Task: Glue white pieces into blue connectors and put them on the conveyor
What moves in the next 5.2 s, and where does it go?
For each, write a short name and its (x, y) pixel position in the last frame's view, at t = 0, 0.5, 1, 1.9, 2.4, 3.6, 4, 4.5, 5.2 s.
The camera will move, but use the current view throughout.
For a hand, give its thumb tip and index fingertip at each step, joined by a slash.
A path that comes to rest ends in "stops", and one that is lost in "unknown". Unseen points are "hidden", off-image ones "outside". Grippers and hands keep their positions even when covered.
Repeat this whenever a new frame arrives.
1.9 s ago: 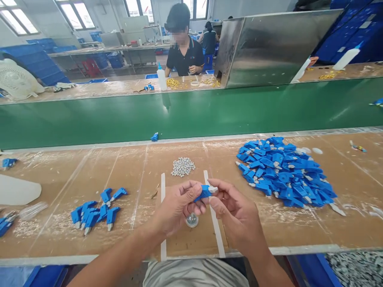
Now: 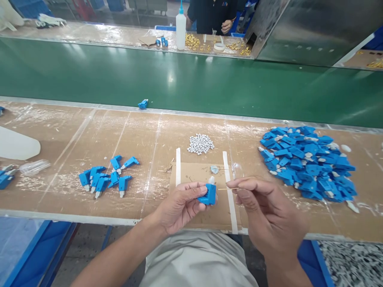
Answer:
blue connector with white tip: (208, 193) (210, 196) (200, 188) (188, 192) (195, 189) (204, 191) (188, 129) (159, 101) (159, 101)
thin wooden glue stick: (226, 189) (218, 190) (226, 189) hidden hidden hidden (234, 162) (226, 176) (217, 191)
small white piece: hidden hidden hidden (209, 147) (214, 152) (208, 176) hidden hidden hidden
left hand: (207, 188)/(210, 191) (207, 191)/(209, 194) (197, 183)/(198, 185) (191, 167)/(193, 169) (194, 166)/(196, 168) (202, 176)/(203, 177) (201, 120)/(200, 123) (259, 143)/(268, 142) (210, 161)/(202, 159)
right hand: (242, 189)/(239, 187) (230, 192)/(226, 190) (233, 189)/(229, 188) (214, 147)/(212, 150) (212, 148)/(214, 156) (210, 174)/(214, 183) (246, 163)/(242, 172) (270, 188)/(265, 198) (219, 190)/(217, 192)

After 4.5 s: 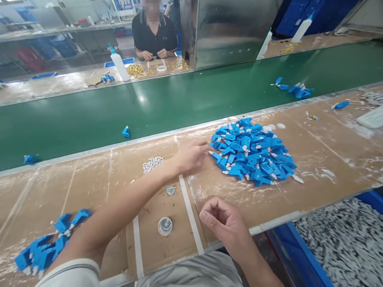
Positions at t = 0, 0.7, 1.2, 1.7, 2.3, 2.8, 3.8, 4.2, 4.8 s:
blue connector with white tip: hidden (126, 211) (88, 264) (98, 281) (97, 280) (91, 260) (88, 267) (71, 263) (95, 250)
thin wooden glue stick: (166, 211) (169, 226) (163, 236) (152, 239) (147, 242) (159, 234) hidden hidden hidden
left hand: (204, 156)/(212, 152) (147, 202)/(144, 199) (127, 234)/(139, 225) (141, 244)/(157, 239) (141, 245)/(154, 245) (128, 236)/(142, 227) (121, 243)/(145, 229) (121, 235)/(148, 220) (141, 224)/(157, 218)
right hand: (203, 212)/(207, 221) (170, 225)/(171, 227) (166, 235)/(162, 237) (161, 231)/(160, 232) (155, 237)/(150, 240) (164, 229)/(163, 231) unknown

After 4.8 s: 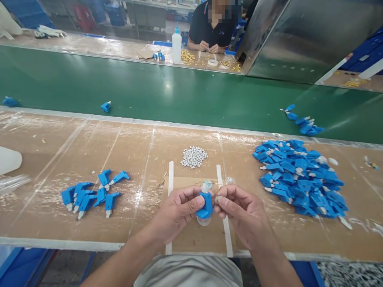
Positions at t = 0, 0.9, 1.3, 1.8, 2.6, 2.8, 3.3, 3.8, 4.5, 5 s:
blue connector with white tip: (205, 205) (209, 206) (211, 210) (184, 120) (111, 106) stops
bunch of blue connectors: (304, 123) (304, 123) (304, 123) (304, 123) (304, 123) (304, 123) (301, 82) (303, 80) (303, 120) (334, 119)
left hand: (205, 198)/(216, 199) (208, 200)/(214, 196) (209, 202)/(219, 206) (194, 122)/(195, 125) (251, 143)/(244, 142) (257, 134)/(247, 134) (258, 133)/(251, 135) (258, 111)/(249, 110) (277, 120)/(274, 131) (289, 126)/(282, 127)
right hand: (221, 198)/(218, 202) (211, 199)/(210, 203) (213, 200)/(219, 205) (233, 192)/(231, 196) (297, 114)/(298, 117) (267, 102)/(269, 100) (254, 111)/(256, 112) (274, 103)/(272, 110) (276, 124)/(279, 132) (294, 127)/(281, 132)

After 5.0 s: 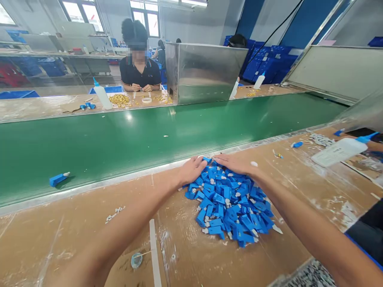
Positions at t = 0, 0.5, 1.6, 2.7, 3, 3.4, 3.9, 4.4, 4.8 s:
left hand: (207, 159)/(207, 158) (219, 156)/(217, 158) (200, 187)/(191, 183) outside outside outside outside outside outside
right hand: (212, 159)/(210, 161) (267, 169)/(254, 168) (280, 197)/(271, 191) outside outside outside outside outside outside

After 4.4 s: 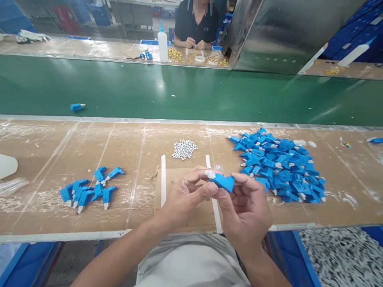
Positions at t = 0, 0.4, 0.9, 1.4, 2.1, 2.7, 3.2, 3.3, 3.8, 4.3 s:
blue connector with white tip: (222, 182) (202, 189) (207, 189) (169, 171) (173, 180) (172, 180) (187, 194) stops
thin wooden glue stick: hidden hidden hidden hidden (196, 200) (193, 203) (207, 189) (203, 188) (196, 187) (192, 190)
left hand: (219, 186)/(224, 182) (203, 184)/(200, 190) (196, 189)/(207, 176) (168, 168)/(171, 168) (173, 178)/(180, 173) (172, 178)/(178, 172) (187, 187)/(192, 194) (188, 188)/(193, 196) (188, 190)/(193, 196) (187, 191)/(195, 195)
right hand: (220, 191)/(233, 178) (206, 203)/(210, 188) (213, 188)/(200, 190) (208, 195)/(207, 190) (199, 196)/(197, 196) (197, 201)/(194, 205) (218, 185)/(217, 185) (215, 186)/(214, 184) (206, 186)/(203, 185) (201, 191)/(196, 190)

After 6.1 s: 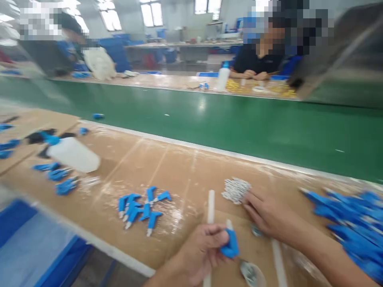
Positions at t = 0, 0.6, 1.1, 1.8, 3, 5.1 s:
blue connector with white tip: (230, 242) (258, 245) (270, 262) (267, 259) hidden (193, 145)
small white piece: hidden (289, 246) (285, 258) (278, 257) hidden hidden
left hand: (230, 235)/(233, 242) (261, 238)/(269, 243) (275, 257)/(280, 259) (277, 258)/(276, 256) (275, 141)/(270, 137) (247, 250)/(245, 239)
right hand: (248, 205)/(247, 212) (294, 249)/(287, 247) (291, 263)/(284, 263) (281, 259)/(280, 262) outside unknown

